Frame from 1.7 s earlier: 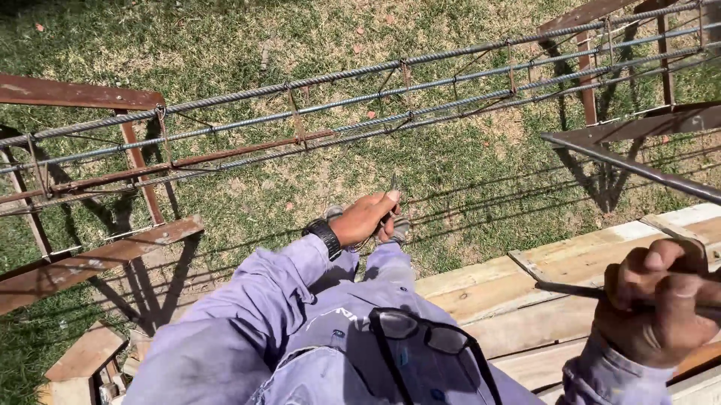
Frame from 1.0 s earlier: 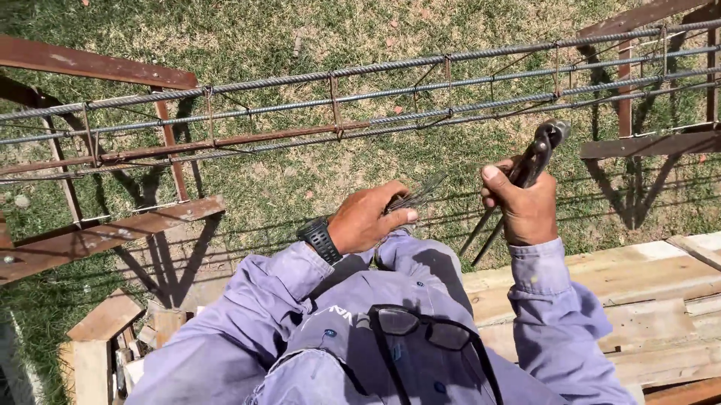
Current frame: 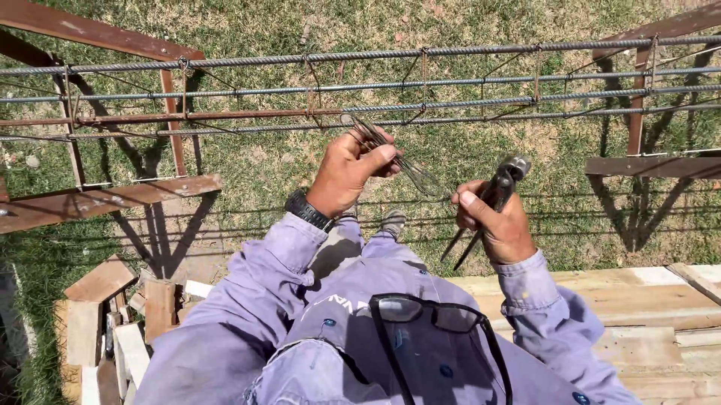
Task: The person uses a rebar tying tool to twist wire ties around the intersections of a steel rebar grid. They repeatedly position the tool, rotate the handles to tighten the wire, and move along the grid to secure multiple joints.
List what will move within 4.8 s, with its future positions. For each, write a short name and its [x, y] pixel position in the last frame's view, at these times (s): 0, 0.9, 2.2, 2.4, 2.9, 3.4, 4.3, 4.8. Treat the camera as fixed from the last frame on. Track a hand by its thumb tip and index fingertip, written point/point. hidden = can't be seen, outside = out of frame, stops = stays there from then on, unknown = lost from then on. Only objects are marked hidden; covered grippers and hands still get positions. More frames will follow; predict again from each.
steel tying pincers: [492, 202] [480, 249] [422, 77] [386, 86] [333, 92] [345, 126] [350, 135] [354, 139]
bundle of thin tie wire: [397, 161] [341, 269] [256, 172] [286, 145] [295, 130] [311, 130] [306, 130] [303, 126]
left hand: [392, 151]/[390, 140] [345, 273]/[339, 281] [260, 171]/[269, 166] [292, 140]/[300, 141] [303, 125]/[308, 120] [319, 124]/[318, 118] [313, 123]/[308, 127] [317, 114]/[306, 124]
right hand: [462, 195]/[460, 192] [480, 250]/[483, 257] [394, 91]/[392, 81] [355, 72]/[353, 73] [308, 68]/[306, 82] [337, 142]/[337, 141] [346, 138]/[344, 136] [350, 137]/[344, 121]

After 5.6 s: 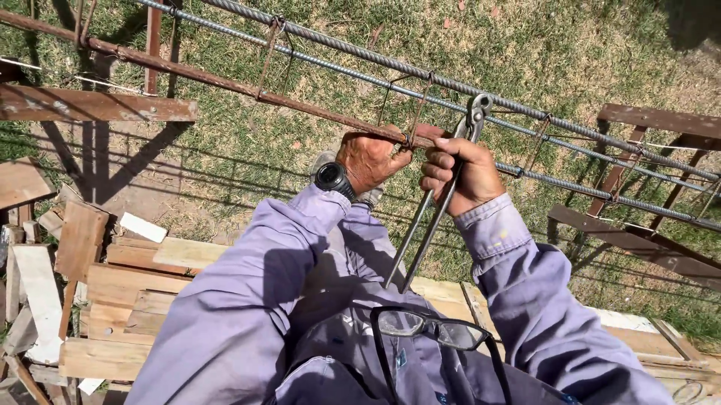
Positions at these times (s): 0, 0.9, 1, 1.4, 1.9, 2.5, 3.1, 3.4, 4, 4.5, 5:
steel tying pincers: [447, 178] [439, 181] [440, 181] [432, 185] [441, 179] [427, 160] [417, 141] [429, 145] [419, 137] [463, 194] [433, 267]
bundle of thin tie wire: [395, 150] [398, 150] [399, 150] [394, 154] [370, 177] [404, 201] [342, 280] [282, 232] [370, 260] [377, 254] [363, 249]
left hand: [417, 141]/[394, 148] [413, 144]/[396, 150] [412, 145]/[397, 151] [396, 152]/[400, 144] [380, 166]/[379, 179] [411, 182]/[413, 192] [414, 168]/[403, 168] [399, 157]/[378, 147] [415, 163]/[416, 164] [407, 170]/[425, 162] [404, 166]/[418, 158]
right hand: [437, 139]/[423, 128] [444, 122]/[425, 131] [438, 128]/[425, 132] [410, 152]/[416, 140] [408, 154]/[417, 144] [403, 149]/[413, 136] [398, 145]/[403, 134] [406, 151]/[411, 138] [406, 142]/[406, 134] [441, 160]/[450, 141] [419, 274]/[416, 271]

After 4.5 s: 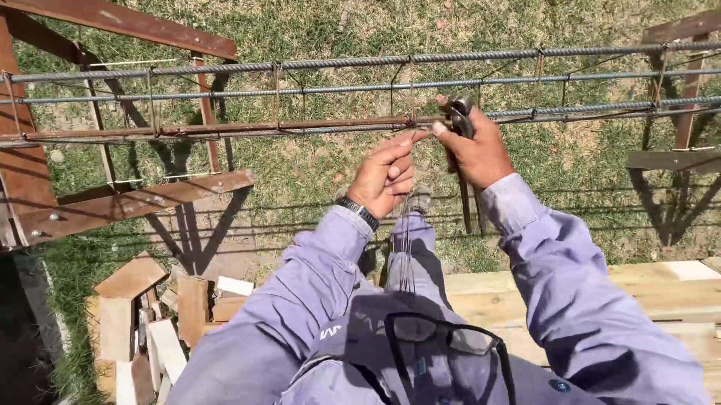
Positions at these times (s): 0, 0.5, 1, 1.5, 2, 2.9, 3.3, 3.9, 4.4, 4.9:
steel tying pincers: [465, 152] [461, 227] [447, 210] [444, 212] [438, 203] [425, 183] [425, 194] [434, 192] [434, 191] [447, 199]
bundle of thin tie wire: [406, 231] [392, 230] [388, 226] [387, 230] [437, 220] [436, 213] [431, 225] hidden hidden [435, 236]
left hand: [406, 148]/[421, 136] [403, 146]/[415, 136] [400, 148]/[407, 140] [400, 149]/[404, 143] [453, 152]/[438, 165] [460, 171]/[448, 179] [449, 183]/[447, 203] [458, 191]/[438, 203] [458, 198]/[435, 205] [455, 209]/[474, 203]
right hand: [432, 128]/[437, 111] [447, 235]/[449, 237] [426, 218]/[424, 211] [452, 245]/[445, 261] [427, 256]/[460, 239] [441, 219]/[444, 224] [421, 271]/[431, 276] [428, 262]/[434, 260] [442, 256]/[453, 264] [451, 264]/[457, 251]

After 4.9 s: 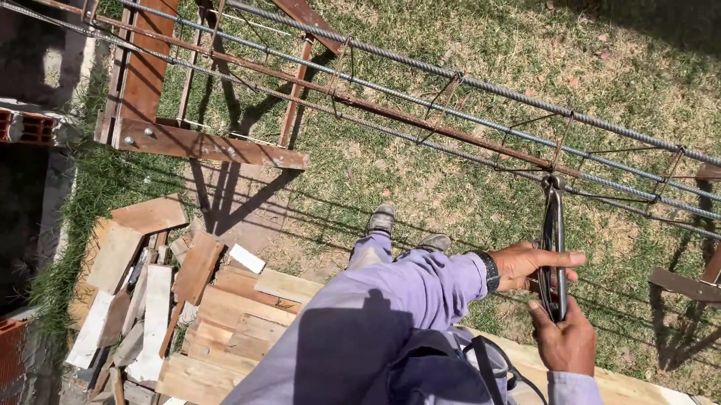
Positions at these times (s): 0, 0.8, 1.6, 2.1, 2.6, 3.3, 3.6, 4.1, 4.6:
steel tying pincers: [552, 245] [605, 286] [606, 205] [663, 225] [681, 214] [565, 142] [477, 136] [568, 125] [482, 104]
bundle of thin tie wire: [534, 276] [557, 260] [449, 275] [448, 285] [532, 285] [371, 220] [378, 185] [393, 141] [415, 142]
left hand: [573, 257]/[582, 258] [576, 281]/[562, 271] [506, 233]/[507, 249] [495, 254]/[502, 237] [540, 297]/[543, 308] [389, 207]/[380, 223] [382, 179]/[392, 176] [398, 136]/[408, 135] [424, 132]/[434, 139]
right hand: [532, 307]/[539, 297] [540, 315]/[531, 319] [563, 210]/[557, 202] [614, 221]/[615, 219] [669, 195]/[664, 204] [520, 140]/[529, 143] [452, 140]/[454, 138] [535, 108]/[528, 117] [469, 66]/[453, 79]

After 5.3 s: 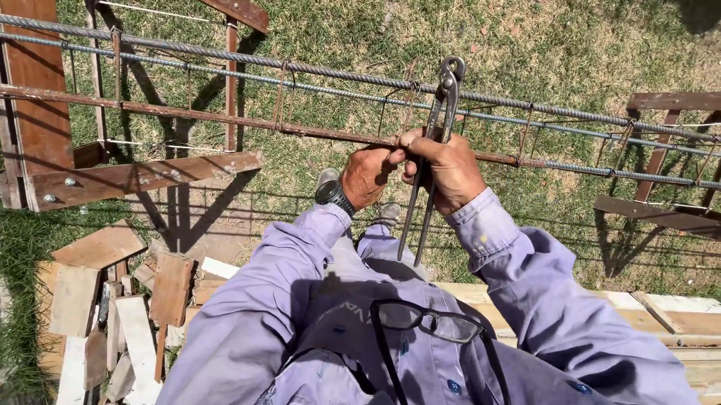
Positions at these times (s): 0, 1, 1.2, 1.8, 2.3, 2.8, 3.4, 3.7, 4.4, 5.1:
steel tying pincers: [433, 152] [441, 161] [441, 155] [431, 158] [434, 157] [425, 160] [447, 175] [445, 167] [391, 181] [388, 144]
bundle of thin tie wire: [383, 166] [386, 163] [383, 161] [374, 210] [365, 219] [374, 202] [436, 264] [470, 211] [482, 165] [477, 62]
left hand: [391, 158]/[393, 163] [398, 158]/[391, 167] [392, 154]/[387, 163] [399, 152]/[395, 164] [400, 139]/[405, 134] [396, 146]/[399, 143] [406, 211]/[411, 198] [424, 190]/[419, 192] [446, 168]/[441, 163] [500, 82]/[475, 82]
right hand: [402, 139]/[400, 137] [421, 179]/[428, 169] [424, 173]/[442, 158] [411, 140]/[413, 137] [423, 130]/[415, 126] [410, 140]/[400, 143] [420, 177]/[419, 171] [421, 172]/[421, 163] [393, 189]/[392, 161] [397, 165]/[409, 162]

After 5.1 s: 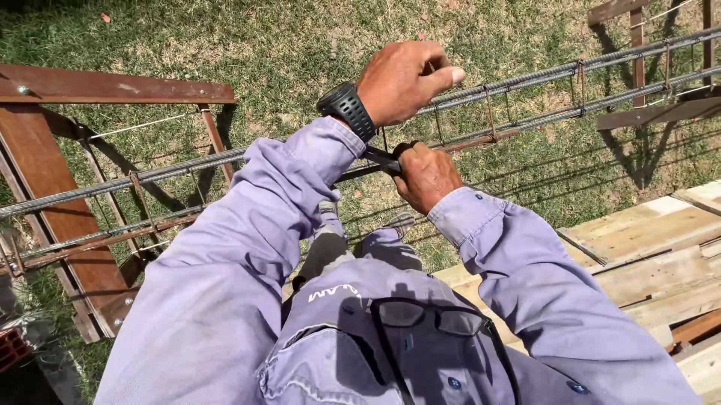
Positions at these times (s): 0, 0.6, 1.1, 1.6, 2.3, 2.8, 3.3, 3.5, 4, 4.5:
steel tying pincers: [385, 162] [434, 170] [469, 212] [482, 182] [468, 181] [460, 191] [459, 163] [455, 157] [467, 184] [461, 184]
bundle of thin tie wire: [434, 73] [416, 190] [435, 223] [437, 228] [436, 240] [524, 245] [536, 239] [542, 237] [557, 230] hidden
left hand: [459, 82]/[438, 89] [406, 196]/[408, 187] [412, 182]/[417, 186] [408, 186]/[414, 182] [410, 193]/[413, 193] [441, 207]/[453, 200] [456, 214]/[448, 201] [470, 206]/[481, 172] [511, 184]/[508, 185] [511, 199]/[519, 194]
right hand: [400, 176]/[409, 170] [405, 166]/[418, 161] [466, 218]/[466, 213] [477, 199]/[459, 159] [498, 194]/[524, 180] [479, 235]/[513, 211] [500, 173]/[509, 159] [500, 165]/[500, 152] [513, 235]/[530, 220] [546, 202]/[563, 211]

